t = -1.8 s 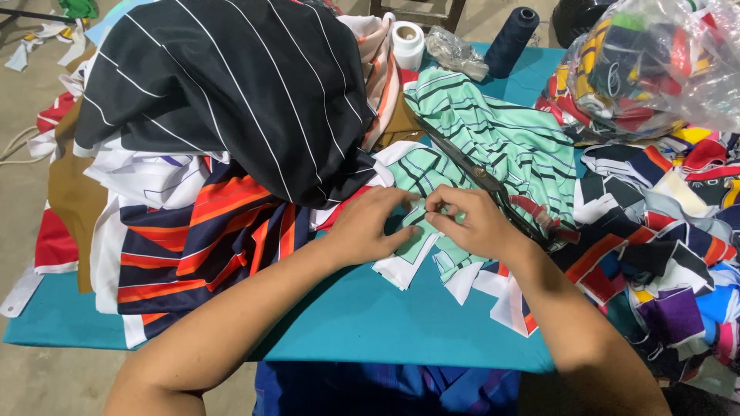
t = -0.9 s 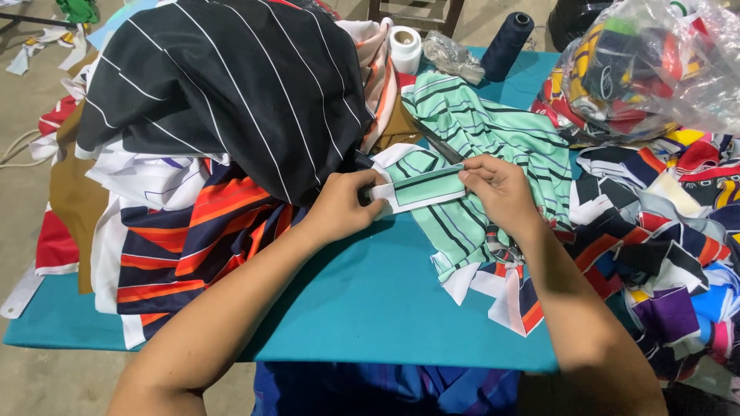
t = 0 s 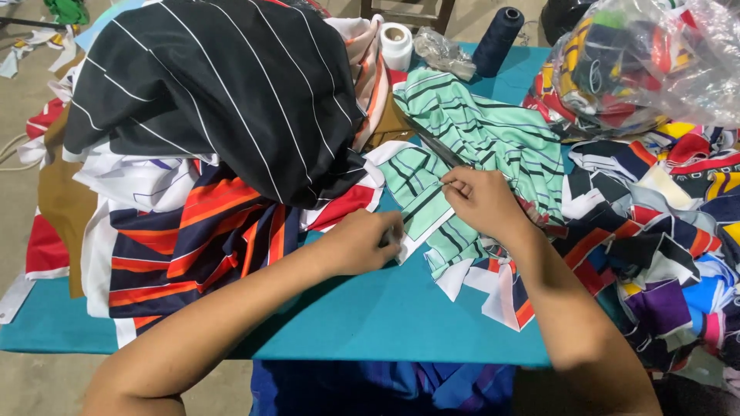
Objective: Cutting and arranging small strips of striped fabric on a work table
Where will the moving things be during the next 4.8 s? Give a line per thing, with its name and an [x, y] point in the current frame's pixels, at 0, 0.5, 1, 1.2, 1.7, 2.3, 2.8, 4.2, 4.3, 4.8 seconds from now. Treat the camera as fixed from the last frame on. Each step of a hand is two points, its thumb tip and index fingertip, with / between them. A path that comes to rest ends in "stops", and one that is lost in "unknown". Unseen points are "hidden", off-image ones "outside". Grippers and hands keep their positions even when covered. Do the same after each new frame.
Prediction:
small mint striped fabric strip: [424, 222] [423, 225] [395, 236] [401, 240] [404, 240] [397, 218] [400, 215] [405, 215] [404, 215] [405, 221]
left hand: [396, 252]/[399, 240] [397, 244]/[401, 234] [387, 212]/[389, 207] [390, 225]/[390, 221] [386, 254]/[394, 245] [391, 223]/[393, 214] [387, 219]/[388, 207] [388, 211]/[390, 206] [386, 210]/[390, 205] [395, 219]/[392, 215]
right hand: [452, 187]/[444, 186] [449, 188]/[443, 188] [399, 237]/[393, 239] [410, 218]/[406, 220] [417, 224]/[418, 223] [417, 212]/[411, 209] [415, 215]/[409, 212] [405, 214]/[405, 218] [405, 216]/[406, 220] [404, 226]/[403, 216]

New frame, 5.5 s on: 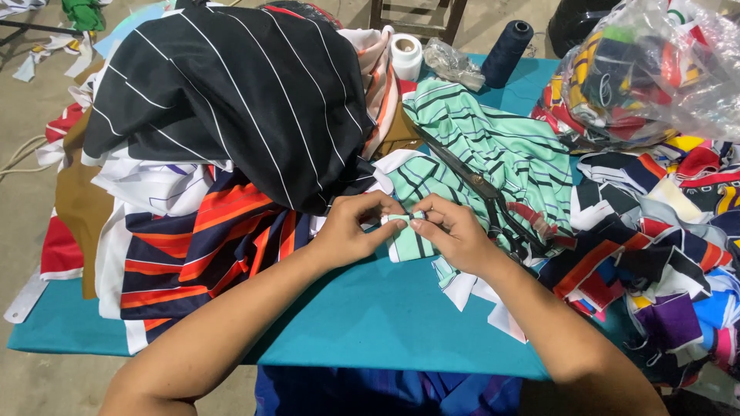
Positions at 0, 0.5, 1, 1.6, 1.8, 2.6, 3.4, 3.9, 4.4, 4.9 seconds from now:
small mint striped fabric strip: [408, 236] [405, 244] [404, 238] [405, 238] [404, 235] [401, 232] [404, 229] [401, 223] [404, 219] [407, 216]

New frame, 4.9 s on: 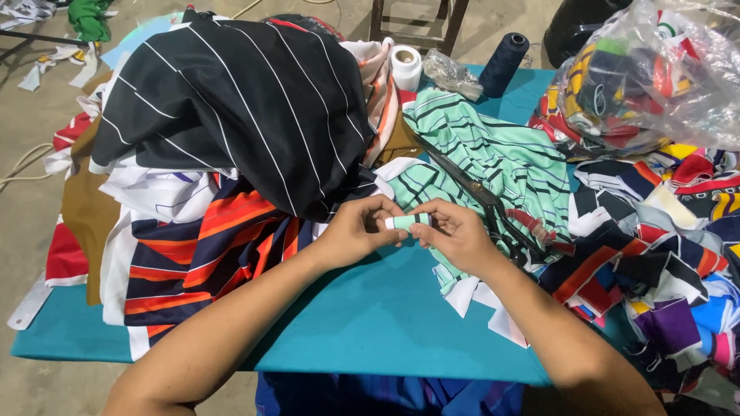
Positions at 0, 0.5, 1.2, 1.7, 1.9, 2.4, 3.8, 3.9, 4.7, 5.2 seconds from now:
small mint striped fabric strip: [407, 222] [409, 216] [484, 173] [616, 93] stops
large mint striped fabric: [482, 172] [482, 172] [482, 172] [482, 172] [482, 172] [482, 172] [460, 201] [441, 220] [451, 227] [443, 233]
large black scissors: [484, 196] [484, 196] [484, 196] [484, 196] [484, 196] [493, 190] [588, 167] [587, 168] [580, 182] [587, 184]
left hand: [402, 236]/[406, 219] [409, 231]/[411, 218] [480, 207]/[488, 179] [483, 211]/[488, 183] [481, 210]/[486, 183] [480, 190]/[474, 186] [457, 246]/[453, 236] [428, 254]/[423, 242] [483, 253]/[489, 246] [440, 211]/[445, 202]
right hand: [413, 228]/[411, 216] [416, 215]/[414, 206] [505, 166]/[523, 170] outside [648, 203]/[645, 176] [494, 219]/[499, 193] [565, 184]/[578, 167] [563, 184]/[575, 167] [553, 193]/[563, 173] [469, 179]/[484, 150]

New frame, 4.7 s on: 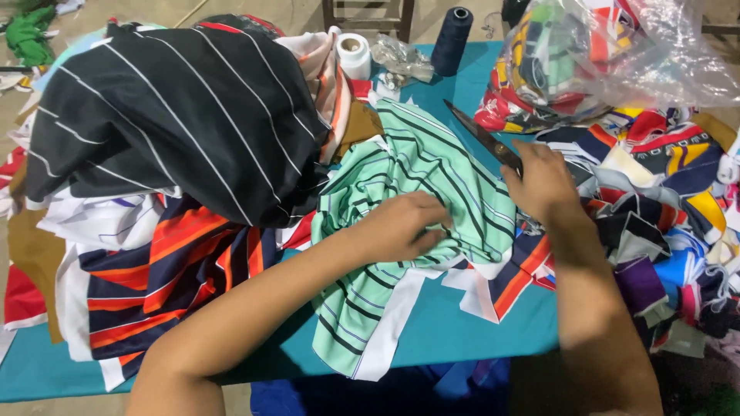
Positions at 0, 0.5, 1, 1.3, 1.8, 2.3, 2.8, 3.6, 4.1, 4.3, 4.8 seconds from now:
large mint striped fabric: [410, 214] [379, 223] [375, 213] [387, 219] [373, 214] [384, 210] [376, 204] [378, 175] [374, 173] [366, 165] [368, 165]
left hand: [440, 237]/[446, 229] [395, 200]/[398, 191] [386, 177]/[374, 153] [361, 192]/[356, 171] [352, 153]/[357, 139] [349, 173]/[341, 163] [341, 180]/[346, 156] [338, 179]/[315, 152] [343, 148]/[335, 153] [325, 134]/[320, 136] [353, 167]/[350, 151]
right hand: [509, 167]/[517, 145] [423, 164]/[435, 132] [479, 114]/[476, 101] [446, 143]/[460, 125] [453, 137]/[465, 99] [452, 151]/[454, 134] [418, 185]/[423, 154] [405, 196]/[407, 182] [433, 176]/[420, 165] [442, 165]/[442, 149] [377, 216]/[376, 192]

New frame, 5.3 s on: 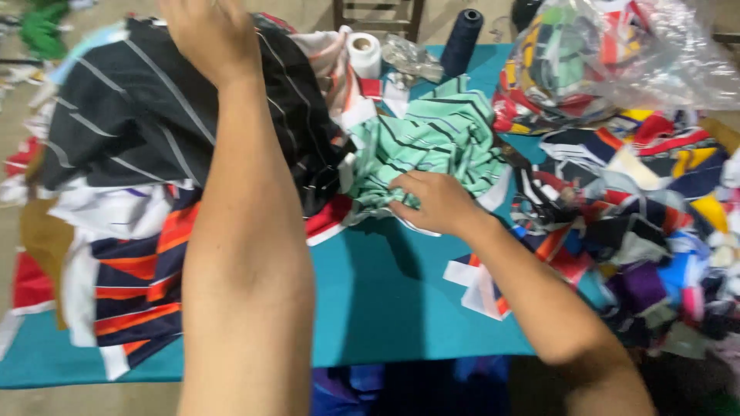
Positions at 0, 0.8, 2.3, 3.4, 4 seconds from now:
large mint striped fabric: [425, 150] [419, 151] [421, 176] [416, 181] [417, 185]
left hand: [363, 22]/[364, 8] [309, 192]/[321, 149] [367, 183]/[364, 173] [371, 188]/[374, 138] [359, 195]/[379, 167]
right hand: [395, 205]/[394, 191] [432, 187]/[424, 179] [451, 161]/[447, 153] [429, 181]/[429, 170] [430, 178]/[432, 170]

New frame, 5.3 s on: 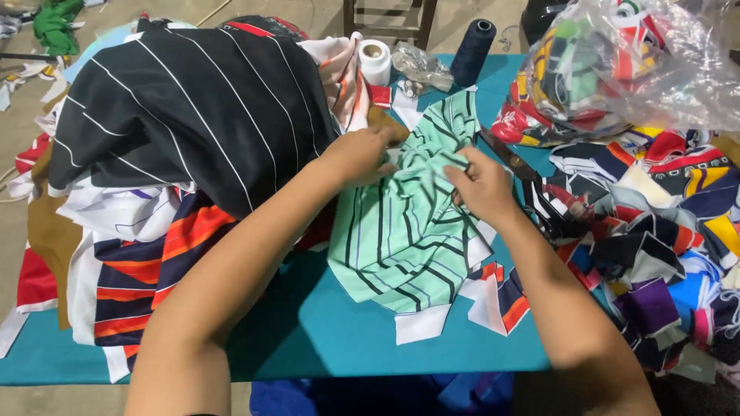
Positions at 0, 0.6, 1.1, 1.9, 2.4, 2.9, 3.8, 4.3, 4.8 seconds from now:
large mint striped fabric: [410, 214] [414, 207] [416, 203] [417, 200] [413, 198] [411, 189] [412, 187] [409, 178] [406, 173]
left hand: [392, 171]/[391, 145] [380, 134]/[386, 130] [380, 189]/[370, 167] [384, 139]/[377, 121] [375, 130]/[375, 115] [360, 142]/[372, 107] [397, 221]/[395, 197] [398, 225]/[398, 187] [415, 277]/[416, 205]
right hand: [448, 172]/[453, 173] [468, 145]/[465, 149] [439, 174]/[462, 140] [436, 175]/[442, 156] [439, 180]/[439, 166] [450, 168]/[444, 168] [460, 164]/[471, 150] [461, 160]/[474, 193] [466, 164]/[473, 156]

